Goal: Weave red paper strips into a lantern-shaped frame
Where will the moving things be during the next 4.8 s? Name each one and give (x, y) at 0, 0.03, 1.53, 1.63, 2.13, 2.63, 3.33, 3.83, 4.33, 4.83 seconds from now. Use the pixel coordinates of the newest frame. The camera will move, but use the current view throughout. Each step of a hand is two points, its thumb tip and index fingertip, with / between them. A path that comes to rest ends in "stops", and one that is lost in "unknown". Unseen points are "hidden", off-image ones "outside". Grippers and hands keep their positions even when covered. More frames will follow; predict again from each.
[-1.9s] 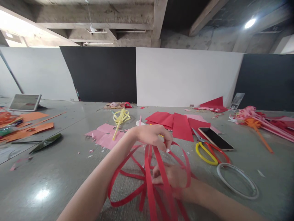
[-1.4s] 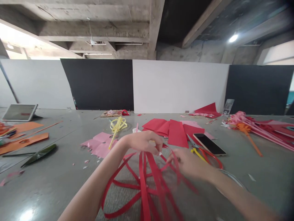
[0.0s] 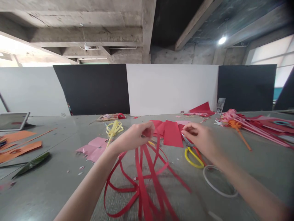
red paper strip lantern frame: (139, 177) (139, 177) (148, 168) (148, 168) (144, 169) (143, 166) (146, 167) (148, 169) (144, 166) (144, 165)
left hand: (148, 137)/(152, 137) (147, 136)/(150, 135) (153, 135)/(160, 137) (154, 134)/(159, 136) (150, 131)/(153, 133) (147, 128)/(148, 131) (149, 130)/(149, 133) (156, 135)/(157, 137) (149, 129)/(150, 132) (150, 130)/(150, 132)
right hand: (185, 132)/(183, 133) (186, 134)/(183, 136) (171, 144)/(168, 140) (171, 144)/(168, 139) (164, 181)/(159, 186) (177, 183)/(179, 176) (166, 144)/(161, 144) (176, 144)/(172, 142) (185, 163)/(192, 166) (182, 171)/(182, 173)

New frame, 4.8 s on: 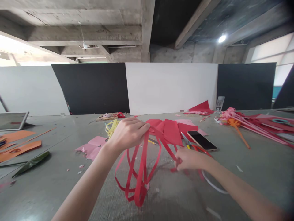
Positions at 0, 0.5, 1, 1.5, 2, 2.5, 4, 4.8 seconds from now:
red paper strip lantern frame: (143, 163) (143, 163) (142, 163) (144, 164) (145, 165) (149, 167) (151, 167) (154, 167)
left hand: (148, 129)/(149, 130) (146, 128)/(148, 129) (144, 128)/(146, 130) (145, 129)/(147, 130) (149, 130)/(155, 130) (155, 136)/(159, 137) (155, 134)/(158, 137) (159, 138)/(161, 140)
right hand: (181, 168)/(181, 171) (172, 157)/(174, 164) (179, 154)/(184, 162) (177, 146)/(178, 153) (176, 142)/(176, 144) (178, 129)/(177, 134) (175, 148)/(173, 145) (173, 136)/(176, 135)

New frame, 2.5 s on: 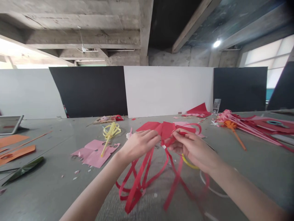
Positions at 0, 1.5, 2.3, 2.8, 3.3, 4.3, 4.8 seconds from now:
red paper strip lantern frame: (146, 172) (148, 171) (151, 171) (153, 171) (157, 173) stops
left hand: (153, 140)/(156, 141) (153, 138)/(156, 141) (156, 141)/(159, 143) (157, 143)/(160, 143) (165, 140)/(165, 143) (161, 141)/(164, 148) (163, 142)/(165, 147)
right hand: (174, 133)/(173, 137) (172, 152)/(170, 149) (170, 139)/(172, 139) (168, 139)/(171, 139) (171, 137)/(171, 138) (170, 141)/(168, 141) (170, 140)/(169, 140)

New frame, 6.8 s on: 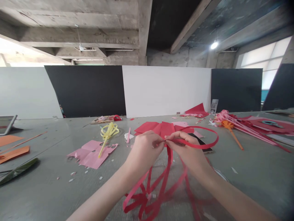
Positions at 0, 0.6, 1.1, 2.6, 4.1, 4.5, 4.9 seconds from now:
red paper strip lantern frame: (157, 178) (155, 177) (154, 177) (150, 175) (145, 180) stops
left hand: (161, 142)/(165, 144) (158, 144)/(164, 149) (151, 135)/(152, 140) (150, 138)/(154, 136) (148, 143)/(148, 141) stops
right hand: (168, 140)/(169, 140) (166, 143)/(166, 143) (168, 139)/(170, 139) (171, 153)/(173, 153) (154, 193)/(154, 193) (156, 182)/(160, 181) (164, 213)/(158, 217)

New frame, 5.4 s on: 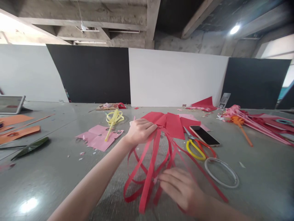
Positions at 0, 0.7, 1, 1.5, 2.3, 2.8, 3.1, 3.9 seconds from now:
red paper strip lantern frame: (152, 166) (151, 166) (152, 166) (151, 165) (153, 165) (153, 164) (154, 163) (151, 157)
left hand: (156, 131)/(155, 130) (156, 130)/(155, 131) (156, 130)/(155, 131) (156, 131)/(156, 131) (155, 131)/(153, 131) (155, 130)/(154, 130) (155, 129)/(154, 128) (150, 123)/(152, 118)
right hand: (168, 183)/(160, 186) (162, 180)/(160, 191) (162, 182)/(158, 189) (164, 190)/(156, 190) (166, 183)/(156, 181) (162, 175)/(156, 176) (167, 176)/(159, 177) unknown

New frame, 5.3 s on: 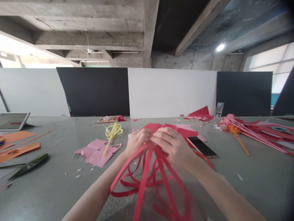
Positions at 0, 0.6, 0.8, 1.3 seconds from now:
red paper strip lantern frame: (151, 177) (152, 174) (158, 167) (161, 161)
left hand: (150, 139)/(151, 140) (149, 138)/(148, 134) (140, 126)/(142, 122) (172, 180)/(169, 180)
right hand: (159, 145)/(149, 140) (163, 141)/(154, 140) (169, 133)/(161, 132) (176, 127)/(169, 127)

